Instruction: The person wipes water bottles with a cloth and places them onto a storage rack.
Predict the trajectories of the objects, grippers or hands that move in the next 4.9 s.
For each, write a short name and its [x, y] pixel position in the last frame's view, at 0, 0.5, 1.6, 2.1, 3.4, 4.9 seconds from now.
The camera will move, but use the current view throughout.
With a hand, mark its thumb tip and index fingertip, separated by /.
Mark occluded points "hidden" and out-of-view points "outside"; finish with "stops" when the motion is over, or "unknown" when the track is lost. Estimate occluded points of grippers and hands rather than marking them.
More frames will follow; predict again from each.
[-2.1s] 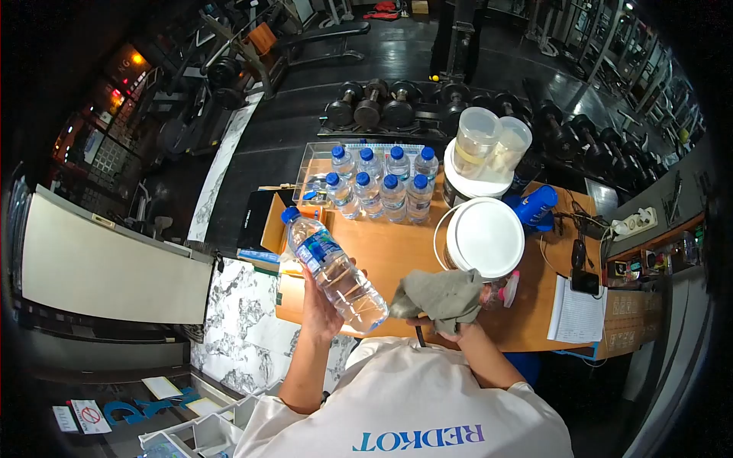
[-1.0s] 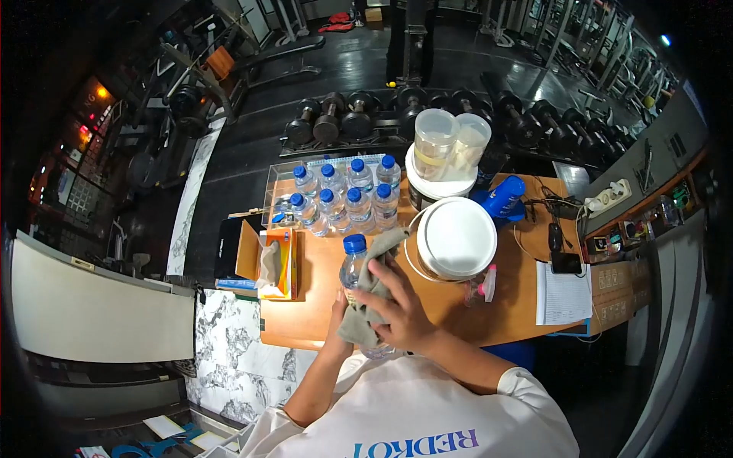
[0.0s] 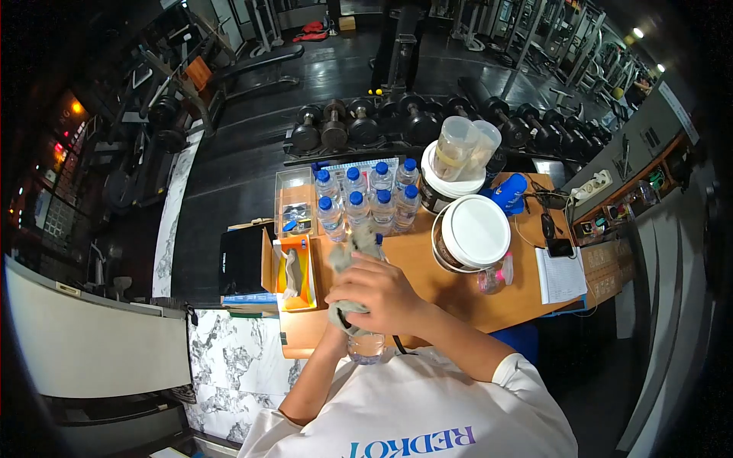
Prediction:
clear water bottle with blue cap: [365, 321] [338, 317] [288, 288] [294, 284] [319, 301] [401, 296]
gray-green cloth: [349, 275] [315, 261] [301, 325] [290, 301] [332, 260] [476, 261]
left hand: [350, 289]/[361, 281] [316, 271]/[342, 269] [265, 283]/[301, 280] [268, 275]/[311, 270] [296, 299]/[331, 286] [391, 284]/[395, 272]
right hand: [351, 307]/[336, 294] [321, 268]/[315, 248] [313, 330]/[301, 313] [296, 313]/[290, 284] [324, 286]/[335, 243] [487, 245]/[469, 231]

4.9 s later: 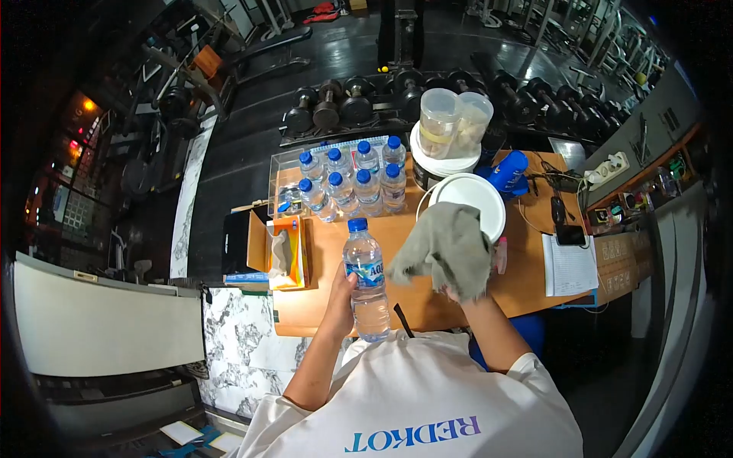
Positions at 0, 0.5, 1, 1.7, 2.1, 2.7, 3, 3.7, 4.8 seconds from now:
clear water bottle with blue cap: [365, 281] [407, 271] [409, 264] [399, 253] [407, 229] [406, 228] [397, 243] [354, 289] [310, 280]
gray-green cloth: [444, 248] [422, 237] [425, 222] [424, 220] [447, 215] [436, 231] [429, 235] [391, 278] [358, 302]
left hand: [352, 268]/[364, 255] [407, 288]/[382, 255] [373, 273]/[421, 280] [387, 291]/[407, 273] [420, 278]/[390, 247] [412, 287]/[376, 252] [381, 269]/[356, 236] [359, 293]/[348, 246] [269, 284]/[300, 257]
right hand: [454, 231]/[439, 214] [414, 244]/[399, 236] [426, 218]/[404, 220] [416, 228]/[394, 219] [414, 228]/[416, 195] [400, 253]/[398, 226] [406, 266]/[393, 233] [381, 305]/[370, 264] [393, 332]/[369, 328]

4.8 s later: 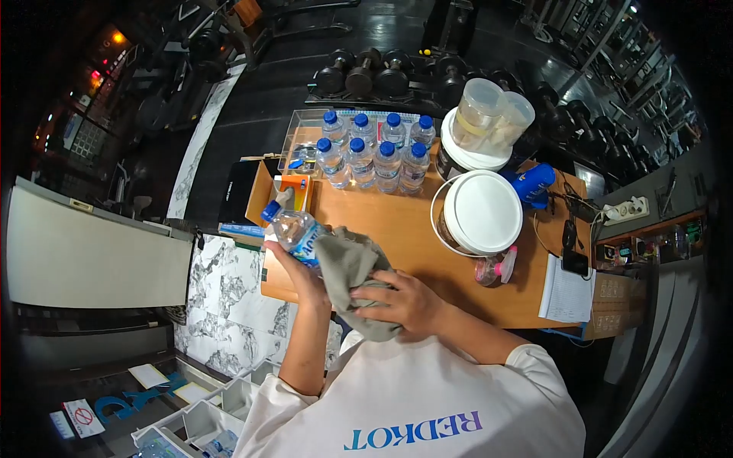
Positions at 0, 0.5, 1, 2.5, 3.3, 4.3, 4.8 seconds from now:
clear water bottle with blue cap: [309, 245] [349, 270] [385, 287] [292, 222] [262, 222] [255, 212] [268, 226]
gray-green cloth: [356, 278] [399, 250] [404, 242] [286, 232] [250, 183] [275, 266] [259, 223]
left hand: [265, 240]/[303, 217] [300, 317]/[327, 228] [369, 343]/[376, 247] [280, 228]/[313, 224] [240, 200]/[284, 205] [238, 205]/[267, 206] [245, 208]/[288, 214]
right hand: [385, 318]/[362, 309] [396, 249]/[385, 254] [406, 245]/[394, 251] [278, 280]/[269, 244] [248, 223]/[260, 202] [273, 262]/[282, 258] [255, 247]/[263, 223]

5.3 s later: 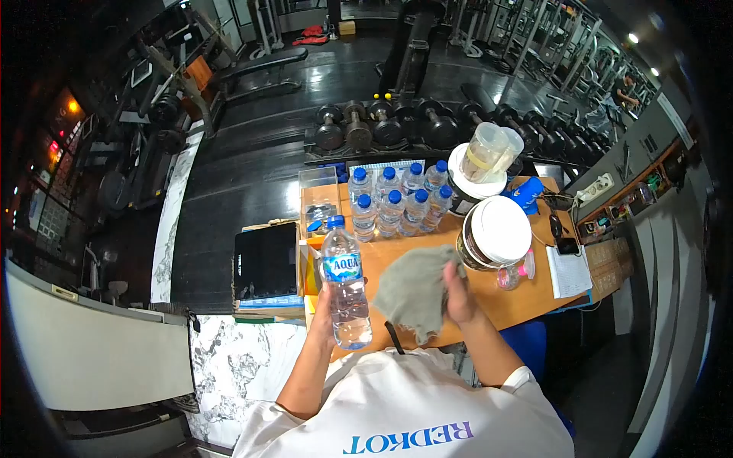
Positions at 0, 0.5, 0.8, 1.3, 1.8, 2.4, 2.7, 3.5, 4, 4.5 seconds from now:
clear water bottle with blue cap: [345, 283] [353, 257] [344, 264] [367, 275] [378, 296] [359, 266] [400, 294] [424, 293] [438, 312] [424, 308]
gray-green cloth: [415, 289] [366, 284] [374, 303] [459, 260] [374, 237] [436, 285] [466, 253] [466, 297] [440, 291] [478, 292]
left hand: [320, 277]/[352, 274] [351, 280]/[367, 267] [350, 278]/[358, 271] [351, 272]/[371, 263] [349, 267]/[377, 258] [336, 265]/[356, 255] [362, 272]/[408, 262] [403, 291]/[417, 277] [420, 302]/[418, 277] [403, 303]/[400, 284]
right hand: [435, 274]/[411, 260] [377, 332]/[370, 306] [392, 332]/[384, 307] [496, 248]/[467, 229] [375, 274]/[377, 244] [454, 260]/[433, 259] [507, 228]/[474, 219] [482, 293]/[468, 287] [464, 329]/[460, 313] [481, 292]/[474, 289]

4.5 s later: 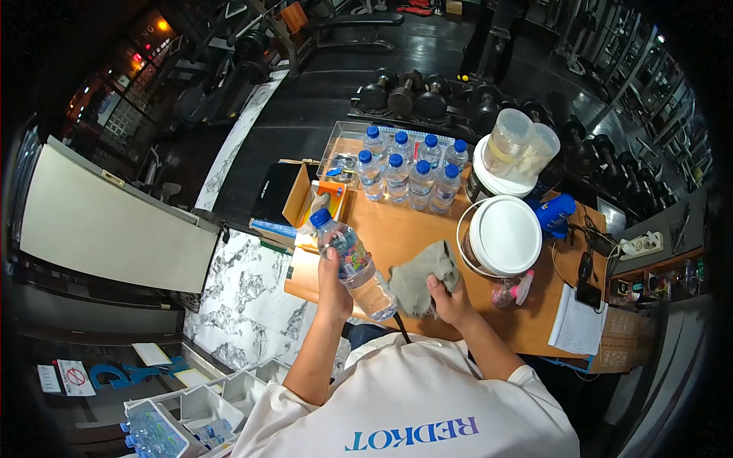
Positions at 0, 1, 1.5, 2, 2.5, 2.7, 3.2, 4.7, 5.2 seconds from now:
clear water bottle with blue cap: [355, 266] [356, 263] [357, 261] [369, 258] [369, 248] [375, 250] [365, 254] [283, 284] [182, 350]
gray-green cloth: [421, 278] [391, 278] [379, 286] [392, 274] [418, 282] [392, 278] [383, 278] [409, 285] [409, 285]
left hand: [324, 246]/[347, 236] [409, 303]/[389, 260] [311, 274]/[312, 227] [321, 302]/[298, 217] [308, 242]/[337, 219] [321, 229]/[360, 226] [312, 234]/[352, 228] [284, 280]/[294, 266] [222, 343]/[216, 339]
right hand: [423, 279]/[420, 273] [411, 293]/[407, 262] [390, 287]/[389, 264] [413, 250]/[398, 263] [428, 277]/[424, 254] [402, 283]/[421, 268] [398, 297]/[406, 276] [325, 316]/[331, 274] [250, 360]/[241, 329]

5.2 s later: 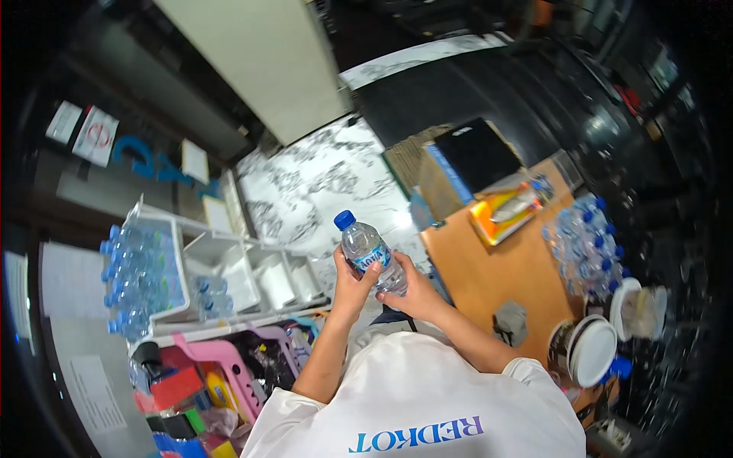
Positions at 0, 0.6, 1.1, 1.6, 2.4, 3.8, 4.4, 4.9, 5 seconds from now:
clear water bottle with blue cap: [370, 255] [263, 258] [216, 252] [204, 267] stops
left hand: [379, 259]/[355, 240] [268, 252]/[243, 253] [224, 244]/[199, 243] [239, 269]/[229, 273] [251, 277]/[245, 281] [324, 206]/[326, 198] [427, 248]/[430, 238] [498, 332]/[498, 321] [506, 333]/[506, 321]
right hand: [382, 295]/[393, 254] [276, 264]/[264, 238] [225, 251]/[206, 233] [210, 267]/[201, 252] [200, 270]/[193, 259] [384, 223]/[385, 220] [490, 319]/[494, 310] [524, 352]/[529, 341] [559, 333]/[568, 322]

